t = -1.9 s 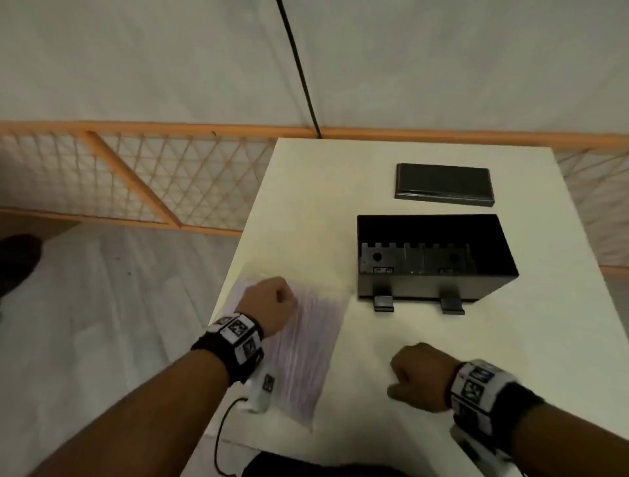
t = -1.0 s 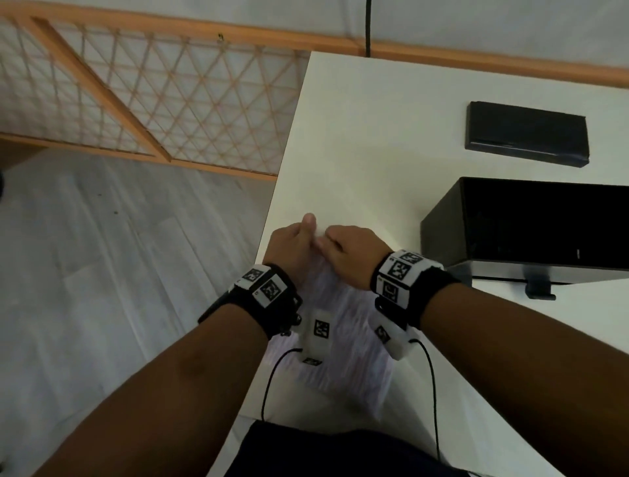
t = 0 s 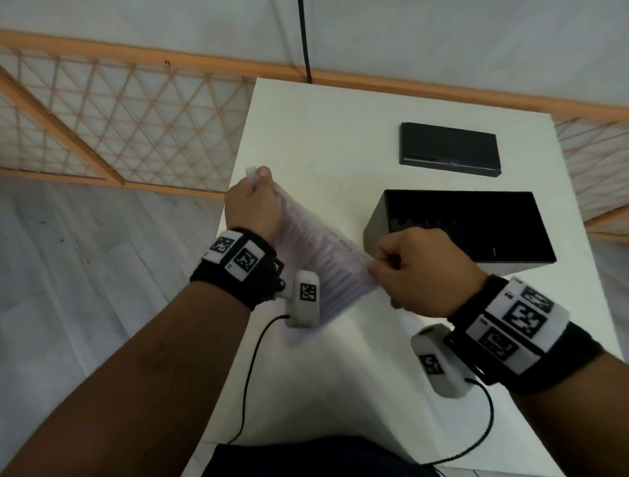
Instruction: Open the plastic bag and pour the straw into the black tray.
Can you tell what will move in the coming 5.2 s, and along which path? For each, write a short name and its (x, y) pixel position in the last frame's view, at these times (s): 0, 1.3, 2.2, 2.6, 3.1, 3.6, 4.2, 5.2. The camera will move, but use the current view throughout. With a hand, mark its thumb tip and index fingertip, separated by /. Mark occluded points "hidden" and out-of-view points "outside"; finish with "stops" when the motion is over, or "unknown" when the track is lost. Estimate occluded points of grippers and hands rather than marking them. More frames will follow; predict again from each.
clear plastic bag: (314, 258) (374, 173) (438, 122) (451, 110) (432, 155) (442, 167) (441, 171) (481, 149)
bundle of pink and blue striped straws: (319, 266) (382, 178) (474, 113) (488, 116) (464, 163) (480, 189) (477, 203) (576, 224)
left hand: (259, 167)/(273, 197) (308, 142)/(362, 160) (511, 145)/(454, 136) (483, 213)/(464, 150) (457, 243)/(435, 193) (468, 248)/(435, 191) (446, 251)/(407, 199) (448, 211)/(410, 174)
right hand: (374, 259)/(394, 276) (403, 113)/(391, 119) (443, 127)/(447, 115) (465, 204)/(464, 104) (457, 243)/(456, 144) (462, 244)/(466, 150) (457, 238)/(456, 158) (536, 126)/(539, 127)

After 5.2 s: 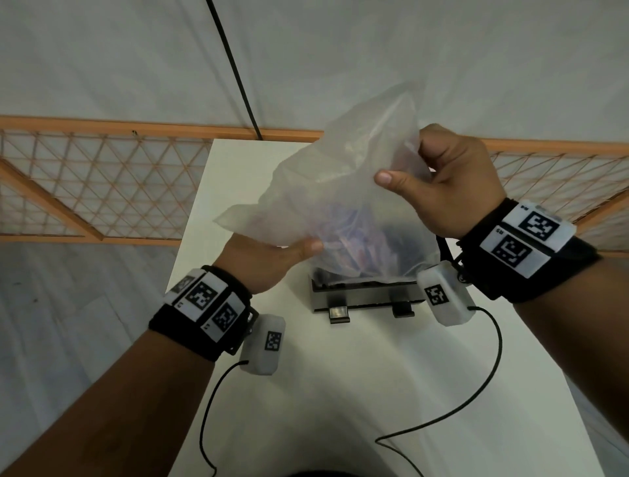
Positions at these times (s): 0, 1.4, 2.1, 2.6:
clear plastic bag: (344, 192) (311, 112) (290, 69) (216, 44)
left hand: (327, 244)/(309, 214) (217, 171)/(286, 179) (196, 152)/(245, 161) (311, 126)/(290, 100)
right hand: (377, 172)/(390, 171) (394, 70)/(401, 90) outside/(395, 27) (300, 45)/(307, 79)

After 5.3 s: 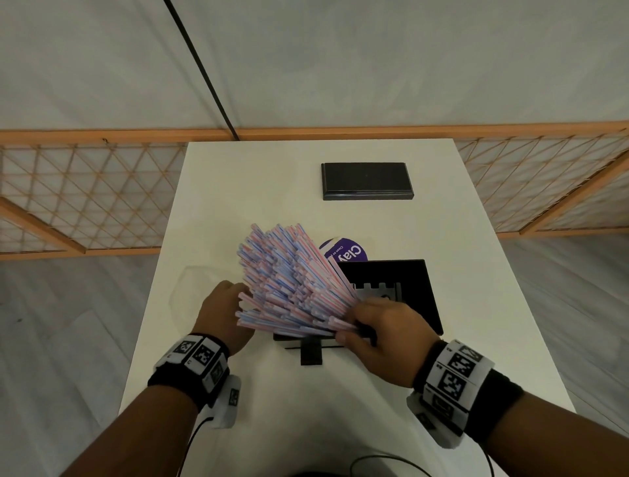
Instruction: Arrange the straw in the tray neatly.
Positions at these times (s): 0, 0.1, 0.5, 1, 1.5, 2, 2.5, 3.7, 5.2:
right hand: (339, 334)/(346, 331) (340, 330)/(345, 328) (355, 305)/(361, 310) (352, 308)/(361, 298) (350, 317)/(344, 293) (340, 291)/(332, 267) (342, 331)/(351, 334) (358, 316)/(384, 303) (368, 318)/(378, 304)

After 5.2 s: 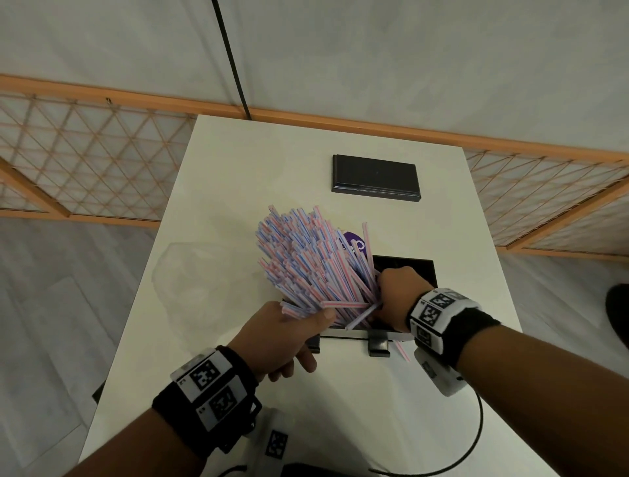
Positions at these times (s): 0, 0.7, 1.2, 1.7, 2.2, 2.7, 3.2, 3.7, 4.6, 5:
left hand: (331, 304)/(328, 320) (330, 303)/(329, 313) (325, 310)/(325, 327) (327, 317)/(326, 327) (328, 322)/(325, 330) (330, 325)/(327, 333) (329, 306)/(322, 325) (331, 291)/(326, 315) (323, 290)/(328, 310) (323, 290)/(326, 315)
right hand: (370, 312)/(382, 299) (364, 299)/(379, 297) (356, 280)/(350, 267) (353, 272)/(346, 266) (371, 269)/(393, 266) (366, 285)/(380, 284) (361, 281)/(381, 282) (379, 291)/(400, 283) (384, 266)/(403, 266) (383, 303)/(390, 309)

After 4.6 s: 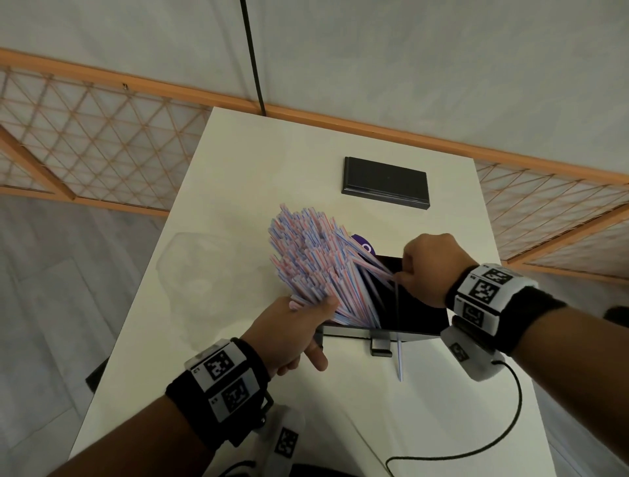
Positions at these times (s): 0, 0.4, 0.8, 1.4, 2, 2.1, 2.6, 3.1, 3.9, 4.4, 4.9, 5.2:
left hand: (332, 290)/(335, 311) (333, 291)/(333, 316) (336, 295)/(328, 319) (356, 300)/(355, 303) (359, 303)/(353, 324) (358, 302)/(352, 325) (358, 295)/(355, 312) (367, 280)/(390, 320) (291, 262)/(249, 275) (338, 267)/(321, 299) (347, 275)/(364, 300) (322, 260)/(291, 266)
right hand: (393, 271)/(412, 272) (389, 308)/(395, 315) (377, 293)/(387, 296) (387, 311)/(404, 290) (372, 290)/(385, 293) (370, 283)/(381, 288) (375, 295)/(382, 284) (373, 306)/(379, 309) (363, 311)/(382, 316) (352, 323)/(366, 326) (355, 310)/(364, 293) (374, 316)/(400, 318)

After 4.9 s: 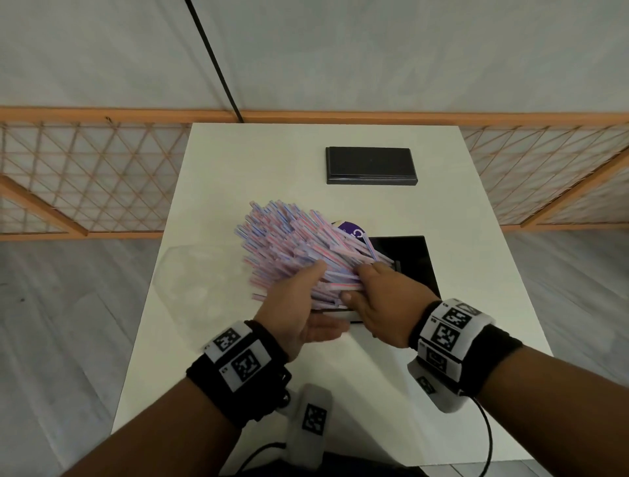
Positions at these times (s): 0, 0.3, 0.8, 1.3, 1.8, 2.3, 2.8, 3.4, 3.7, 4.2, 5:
left hand: (325, 260)/(346, 281) (289, 248)/(262, 258) (300, 259)/(302, 292) (317, 255)/(339, 282) (308, 250)/(282, 261) (279, 244)/(300, 283) (325, 250)/(335, 278) (325, 249)/(354, 277) (324, 241)/(354, 266) (315, 265)/(311, 282) (282, 250)/(276, 275)
right hand: (342, 293)/(352, 276) (363, 296)/(388, 294) (344, 303)/(369, 307) (336, 299)/(336, 279) (363, 302)/(388, 289) (344, 300)/(353, 277) (338, 298)/(352, 267) (333, 296)/(352, 268) (337, 294)/(352, 261) (361, 277)/(393, 267) (330, 316)/(350, 313)

